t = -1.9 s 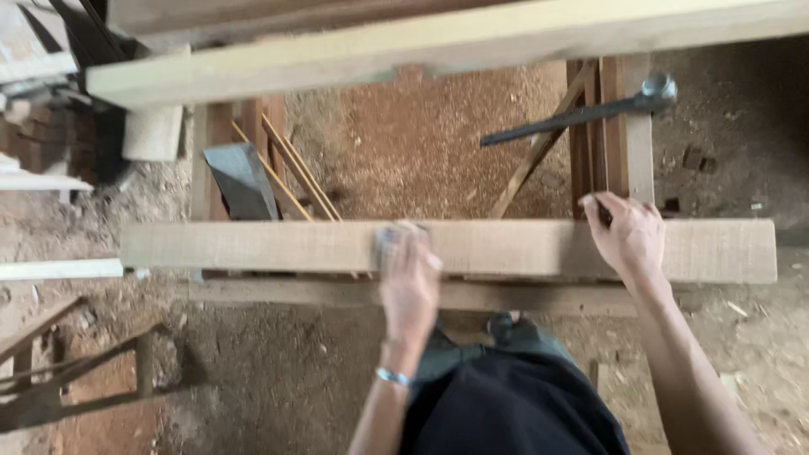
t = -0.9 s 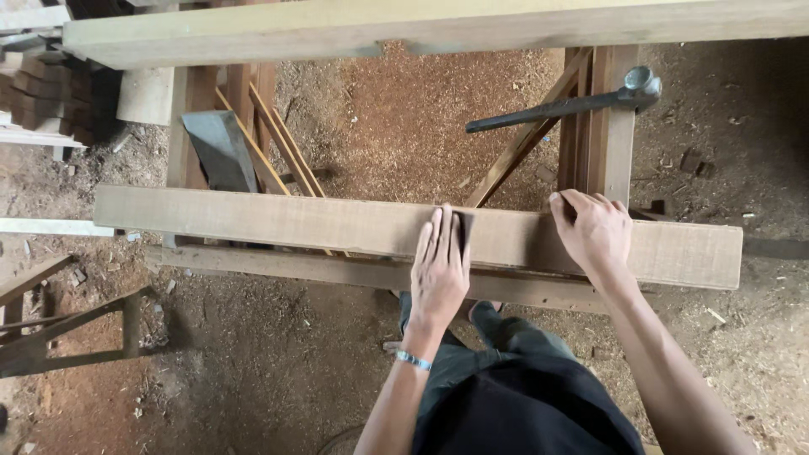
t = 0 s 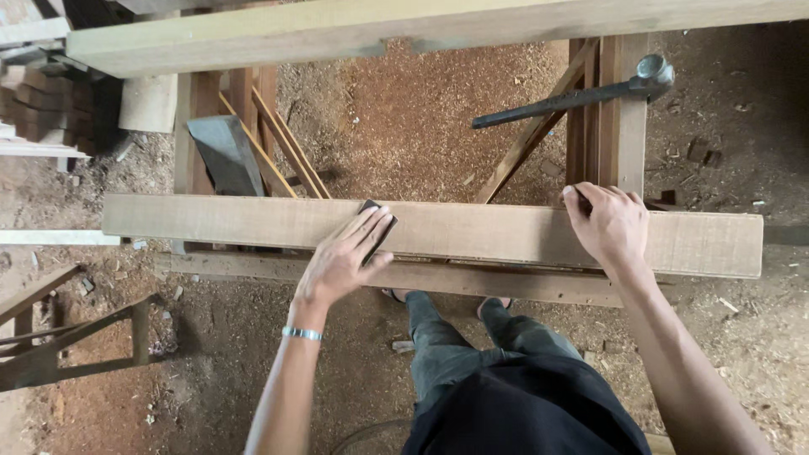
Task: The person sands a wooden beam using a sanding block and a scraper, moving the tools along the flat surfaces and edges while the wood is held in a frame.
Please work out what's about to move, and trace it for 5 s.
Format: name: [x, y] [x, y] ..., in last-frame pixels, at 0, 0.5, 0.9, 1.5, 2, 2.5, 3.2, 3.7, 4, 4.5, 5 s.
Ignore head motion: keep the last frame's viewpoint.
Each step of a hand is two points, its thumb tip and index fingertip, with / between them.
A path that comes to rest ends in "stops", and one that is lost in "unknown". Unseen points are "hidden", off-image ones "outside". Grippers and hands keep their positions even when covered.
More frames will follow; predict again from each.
long light-brown wooden plank: [432, 230] [420, 231] [424, 233] [425, 237] [415, 238] [408, 229] [413, 219] [426, 223] [417, 222] [399, 219] [374, 217]
dark folded sandpaper: [373, 229] [414, 236] [480, 240] [389, 229] [397, 230] [447, 225] [529, 233] [486, 245] [423, 216] [427, 219] [318, 189]
left hand: [392, 253]/[388, 215] [424, 246]/[424, 223] [485, 257]/[495, 232] [399, 242]/[411, 202] [416, 241]/[412, 212] [465, 246]/[455, 219] [521, 261]/[534, 233] [486, 266]/[498, 254] [441, 251]/[427, 214] [436, 245]/[418, 212] [340, 206]/[320, 188]
right hand: [572, 190]/[578, 195] [567, 192]/[576, 195] [567, 194]/[574, 201] [564, 198]/[572, 203] [562, 199]/[570, 206] [549, 203]/[561, 217] [555, 219]/[551, 192] [554, 217]/[553, 194] [554, 219]/[552, 195] [538, 219]/[541, 195] [466, 220]/[471, 193]

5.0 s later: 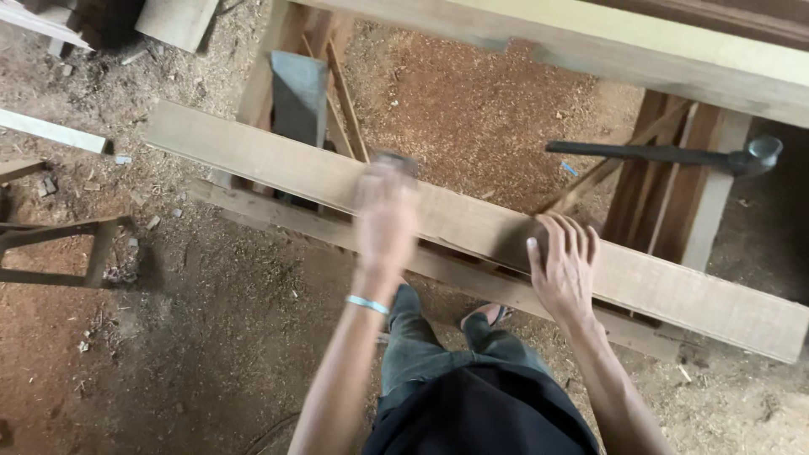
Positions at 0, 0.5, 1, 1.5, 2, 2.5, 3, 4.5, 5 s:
long light-brown wooden plank: [445, 217] [432, 217] [464, 221] [462, 226] [477, 242] [476, 238] [483, 252] [465, 249] [465, 249]
dark folded sandpaper: [392, 173] [383, 171] [510, 251] [633, 292] [717, 353] [744, 353] [709, 316] [567, 299] [613, 346]
left hand: [411, 197]/[393, 172] [389, 189]/[389, 174] [496, 243]/[498, 236] [442, 220]/[410, 197] [435, 236]/[407, 192] [461, 249]/[426, 204] [455, 267]/[422, 219] [562, 335]/[580, 273] [593, 376]/[605, 331]
right hand: [534, 244]/[547, 220] [524, 238]/[538, 216] [513, 272]/[517, 258] [648, 302]/[653, 284] [771, 386]/[732, 362] [776, 366]/[753, 350] [733, 338]/[719, 330] [571, 308]/[564, 294] [615, 340]/[593, 316]

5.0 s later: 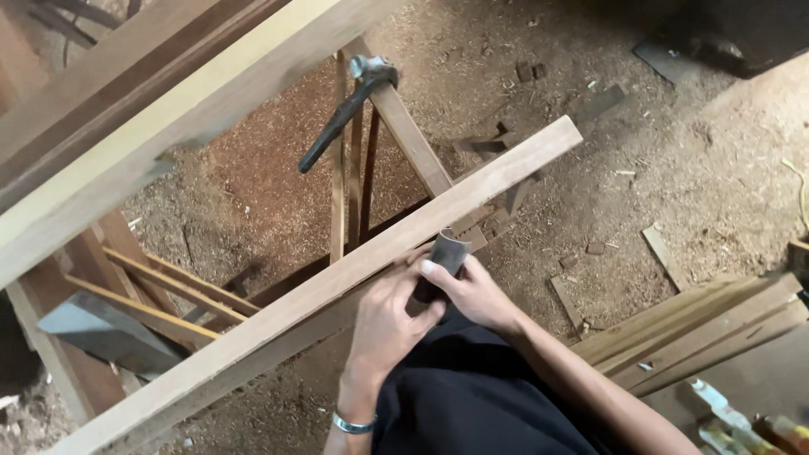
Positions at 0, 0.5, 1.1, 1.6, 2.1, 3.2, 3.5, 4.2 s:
long light-brown wooden plank: [331, 284] [357, 267] [347, 258] [345, 261] [347, 259] [339, 260] [342, 266] [333, 271]
dark folded sandpaper: [441, 264] [507, 226] [501, 207] [459, 221] [505, 198] [544, 138] [531, 154] [559, 130]
left hand: [445, 301]/[424, 260] [404, 279]/[371, 230] [390, 272]/[366, 225] [391, 270]/[365, 222] stops
right hand: [431, 262]/[416, 255] [490, 228]/[496, 220] [489, 220]/[484, 220] [493, 193]/[478, 180] [498, 189]/[495, 188] [534, 162]/[509, 179] [499, 162]/[517, 173] [549, 145]/[547, 143]

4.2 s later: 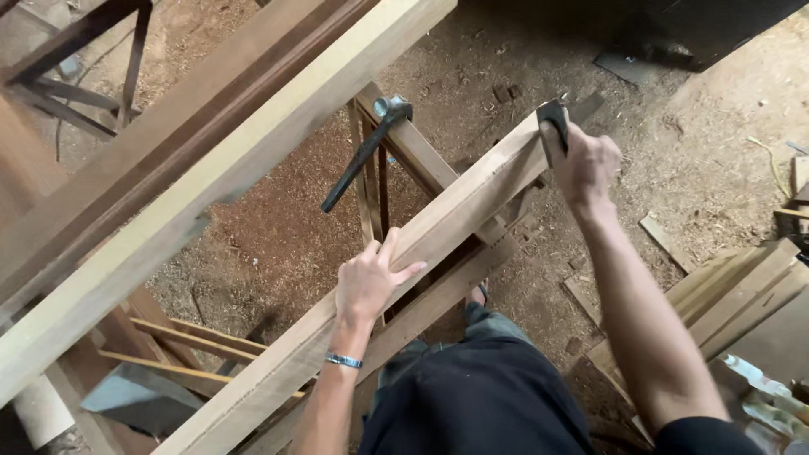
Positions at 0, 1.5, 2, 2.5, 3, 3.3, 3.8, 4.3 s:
dark folded sandpaper: [554, 128] [518, 153] [467, 204] [492, 176] [526, 147] [487, 202] [526, 150] [563, 189]
right hand: [548, 141]/[544, 140] [515, 149]/[510, 169] [483, 194]/[483, 182] [504, 171]/[496, 182] [514, 162]/[510, 173] [506, 196]/[519, 182] [506, 162]/[509, 175] [536, 192]/[548, 180]

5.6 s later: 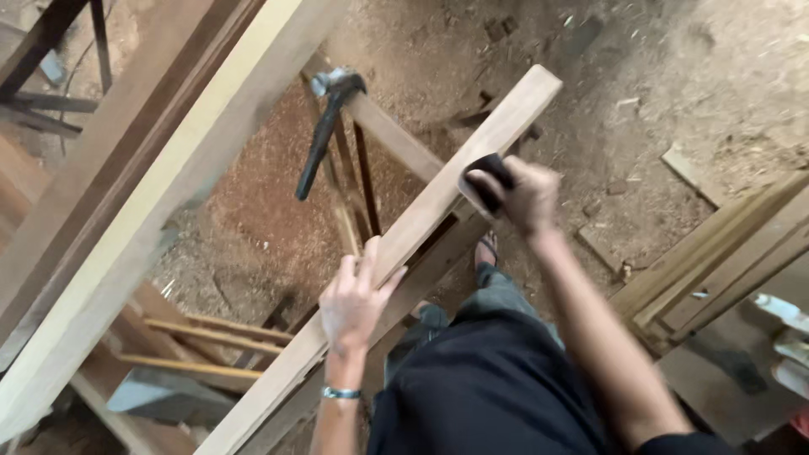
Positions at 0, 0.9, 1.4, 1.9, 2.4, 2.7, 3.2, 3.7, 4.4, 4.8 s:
long light-brown wooden plank: [367, 276] [367, 283] [363, 278] [357, 287] [357, 279] [354, 281] [354, 289] [354, 288] [372, 292] [388, 290]
dark folded sandpaper: [487, 181] [499, 168] [518, 126] [469, 193] [513, 128] [505, 136] [469, 193] [503, 141] [631, 211] [600, 228]
left hand: [404, 276]/[375, 241] [407, 272]/[372, 234] [407, 269]/[369, 234] [406, 270]/[369, 230] [406, 271]/[371, 232] [405, 270]/[368, 232] [406, 271]/[373, 228] [407, 269]/[372, 230] [413, 288]/[379, 255] [418, 298]/[381, 264]
right hand: [477, 174]/[486, 181] [488, 154]/[494, 160] [496, 132]/[499, 133] [465, 163]/[477, 145] [497, 121]/[493, 133] [489, 131]/[499, 142] [453, 177]/[467, 170] [485, 130]/[486, 141] [630, 175]/[619, 226] [566, 217]/[555, 239]

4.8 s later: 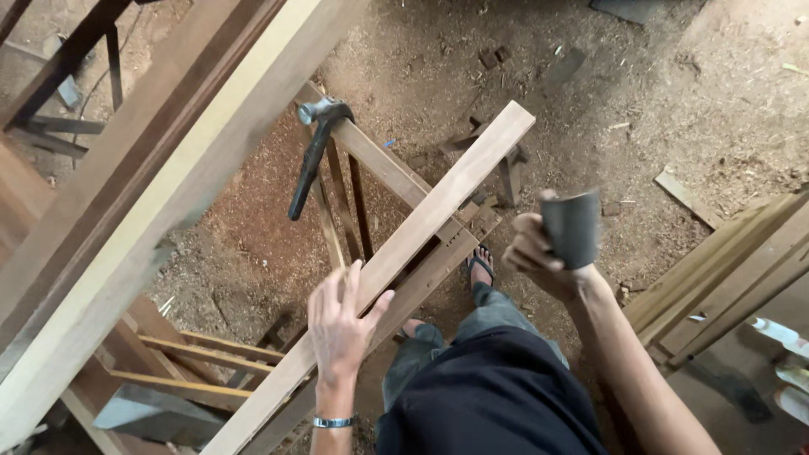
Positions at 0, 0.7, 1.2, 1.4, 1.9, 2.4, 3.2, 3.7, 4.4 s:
long light-brown wooden plank: [364, 286] [379, 276] [358, 291] [353, 295] [360, 305] [358, 307] [351, 293] [335, 302] [322, 327]
dark folded sandpaper: [571, 227] [422, 284] [538, 215] [538, 192] [475, 176] [518, 123] [429, 193] [471, 124] [432, 182]
left hand: [395, 295]/[358, 261] [423, 286]/[421, 271] [446, 224]/[415, 201] [449, 217]/[420, 197] [448, 231]/[425, 196] [448, 230]/[411, 217] [413, 220]/[398, 207] [430, 215]/[394, 197] [414, 202]/[396, 194]
right hand: [539, 217]/[529, 238] [472, 261]/[441, 269] [514, 218]/[508, 205] [516, 209]/[518, 192] [469, 196]/[463, 167] [505, 147]/[499, 118] [458, 191]/[433, 179] [487, 145]/[456, 129] [461, 178]/[437, 168]

